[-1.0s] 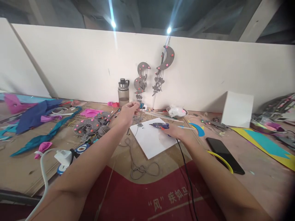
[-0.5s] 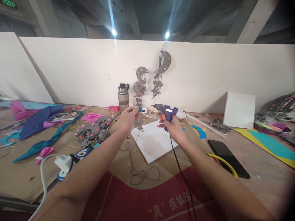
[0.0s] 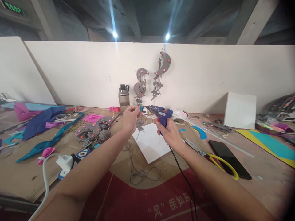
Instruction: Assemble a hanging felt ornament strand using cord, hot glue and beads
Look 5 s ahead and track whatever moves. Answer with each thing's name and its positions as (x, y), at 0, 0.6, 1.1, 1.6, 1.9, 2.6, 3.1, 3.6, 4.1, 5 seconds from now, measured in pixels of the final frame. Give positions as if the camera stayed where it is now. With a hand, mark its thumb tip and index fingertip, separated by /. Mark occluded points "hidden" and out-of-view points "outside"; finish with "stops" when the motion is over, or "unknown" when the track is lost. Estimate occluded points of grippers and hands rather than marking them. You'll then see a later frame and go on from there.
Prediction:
blue hot glue gun: (161, 114) (161, 114) (159, 115) (162, 122) (163, 127) (159, 129) stops
small blue felt piece: (142, 109) (144, 110) (143, 110) (142, 110) (145, 111) (155, 119) (157, 120) (156, 120) (157, 122) (148, 118)
left hand: (141, 107)/(139, 109) (143, 109)/(141, 110) (143, 110)/(141, 111) (141, 110)/(139, 111) (145, 111)/(143, 111) (154, 119)/(153, 120) (157, 119)/(157, 119) (155, 120)/(156, 120) (156, 122)/(158, 121) (147, 118)/(147, 118)
right hand: (158, 121)/(158, 121) (157, 123)/(158, 121) (156, 124)/(157, 122) (163, 127)/(163, 131) (164, 131)/(168, 136) (158, 119)/(158, 117) (159, 119)/(158, 119) (159, 120)/(158, 119) (160, 121)/(159, 122) (155, 124)/(154, 125)

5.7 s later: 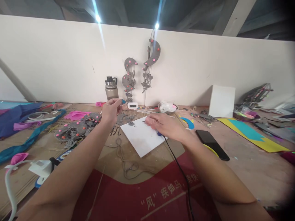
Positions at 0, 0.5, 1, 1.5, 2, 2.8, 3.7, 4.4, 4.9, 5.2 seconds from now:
blue hot glue gun: (158, 128) (153, 122) (157, 117) (150, 107) (150, 109) (149, 109) (149, 109) (154, 109) (153, 121) (149, 122)
small blue felt piece: (124, 102) (129, 101) (130, 105) (131, 105) (134, 105) (134, 106) (133, 106) (129, 104) (137, 107) (141, 111)
left hand: (123, 102)/(122, 102) (127, 100)/(127, 102) (129, 104)/(128, 106) (129, 103)/(128, 106) (133, 104)/(132, 107) (135, 105)/(132, 107) (135, 104)/(132, 107) (129, 104)/(127, 106) (135, 107)/(136, 107) (139, 110)/(141, 110)
right hand: (147, 120)/(148, 127) (155, 126)/(158, 128) (155, 123)/(157, 121) (149, 116)/(152, 112) (148, 117)/(151, 110) (148, 117)/(150, 109) (148, 118)/(151, 109) (152, 117)/(153, 114) (155, 124)/(159, 128) (147, 115)/(149, 113)

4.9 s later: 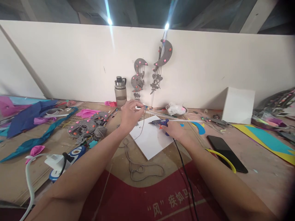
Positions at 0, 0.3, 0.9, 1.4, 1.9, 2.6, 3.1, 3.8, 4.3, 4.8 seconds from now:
small blue felt piece: (146, 107) (150, 112) (155, 114) (155, 115) (156, 117) (154, 117) (156, 119) (135, 105) (135, 102) (138, 103)
left hand: (143, 108)/(145, 108) (147, 111)/(150, 111) (156, 114)/(155, 114) (156, 114)/(154, 115) (156, 115)/(156, 116) (154, 117)/(154, 117) (155, 120)/(157, 120) (136, 107)/(135, 108) (135, 101)/(134, 103) (138, 102)/(136, 104)
right hand: (163, 127)/(166, 130) (156, 117)/(158, 114) (157, 115)/(158, 118) (158, 115)/(160, 117) (158, 115)/(159, 117) (156, 117)/(155, 115) (158, 119)/(158, 120) (147, 130)/(144, 135) (162, 122)/(165, 124) (164, 128)/(167, 131)

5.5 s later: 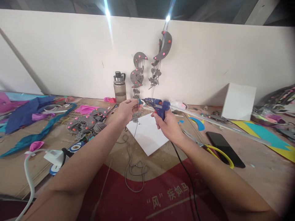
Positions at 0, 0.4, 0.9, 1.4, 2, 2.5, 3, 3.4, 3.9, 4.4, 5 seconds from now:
blue hot glue gun: (158, 106) (158, 108) (158, 107) (158, 107) (158, 108) (158, 108) (158, 108) (158, 108) (160, 118) (159, 123) (159, 123)
small blue felt piece: (140, 102) (142, 103) (142, 103) (142, 103) (142, 102) (142, 103) (142, 103) (142, 103) (142, 102) (148, 104) (154, 110)
left hand: (141, 101)/(138, 103) (143, 102)/(141, 105) (143, 102)/(140, 105) (144, 103)/(140, 105) (143, 102)/(140, 105) (143, 102)/(139, 105) (142, 103)/(139, 105) (142, 103)/(139, 106) (141, 101)/(141, 102) (148, 106)/(149, 104) (154, 111)/(155, 109)
right hand: (155, 114)/(155, 112) (154, 115)/(154, 112) (155, 114)/(155, 111) (154, 115)/(154, 113) (155, 115)/(154, 112) (154, 116)/(154, 113) (154, 116)/(154, 112) (155, 116)/(154, 111) (160, 120)/(162, 126) (158, 112)/(160, 113) (157, 110)/(157, 112)

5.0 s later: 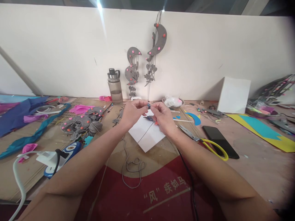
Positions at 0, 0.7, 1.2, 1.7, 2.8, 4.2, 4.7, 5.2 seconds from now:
small blue felt piece: (149, 106) (150, 107) (150, 108) (151, 110) (150, 109) (136, 106) (121, 94) (128, 94)
left hand: (149, 107)/(150, 106) (150, 107)/(149, 108) (150, 108)/(150, 109) (151, 111)/(152, 111) (149, 108)/(149, 109) (136, 105)/(135, 106) (120, 94)/(119, 94) (128, 94)/(127, 95)
right hand: (151, 107)/(152, 108) (152, 106)/(153, 111) (153, 107)/(155, 110) (154, 109)/(153, 109) (151, 108)/(154, 113) (149, 110)/(146, 114) (142, 131)/(137, 134) (159, 121)/(164, 125)

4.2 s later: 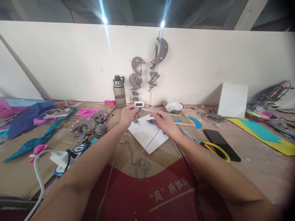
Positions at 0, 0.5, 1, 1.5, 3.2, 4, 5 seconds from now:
blue hot glue gun: (153, 122) (156, 123) (158, 123) (161, 120) (154, 107) (155, 107) (157, 121)
small blue felt piece: (140, 109) (127, 98) (134, 99) (140, 105) (141, 101) stops
left hand: (140, 108)/(139, 110) (126, 98)/(125, 99) (134, 98)/(132, 100) (140, 104)/(138, 107) (141, 102)/(140, 104) (141, 102)/(140, 105) (139, 102)/(139, 102)
right hand: (153, 113)/(151, 117) (151, 130)/(146, 133) (162, 124)/(167, 128) (161, 124)/(165, 126) (152, 115)/(153, 111) (152, 115)/(153, 110) (158, 120)/(163, 122)

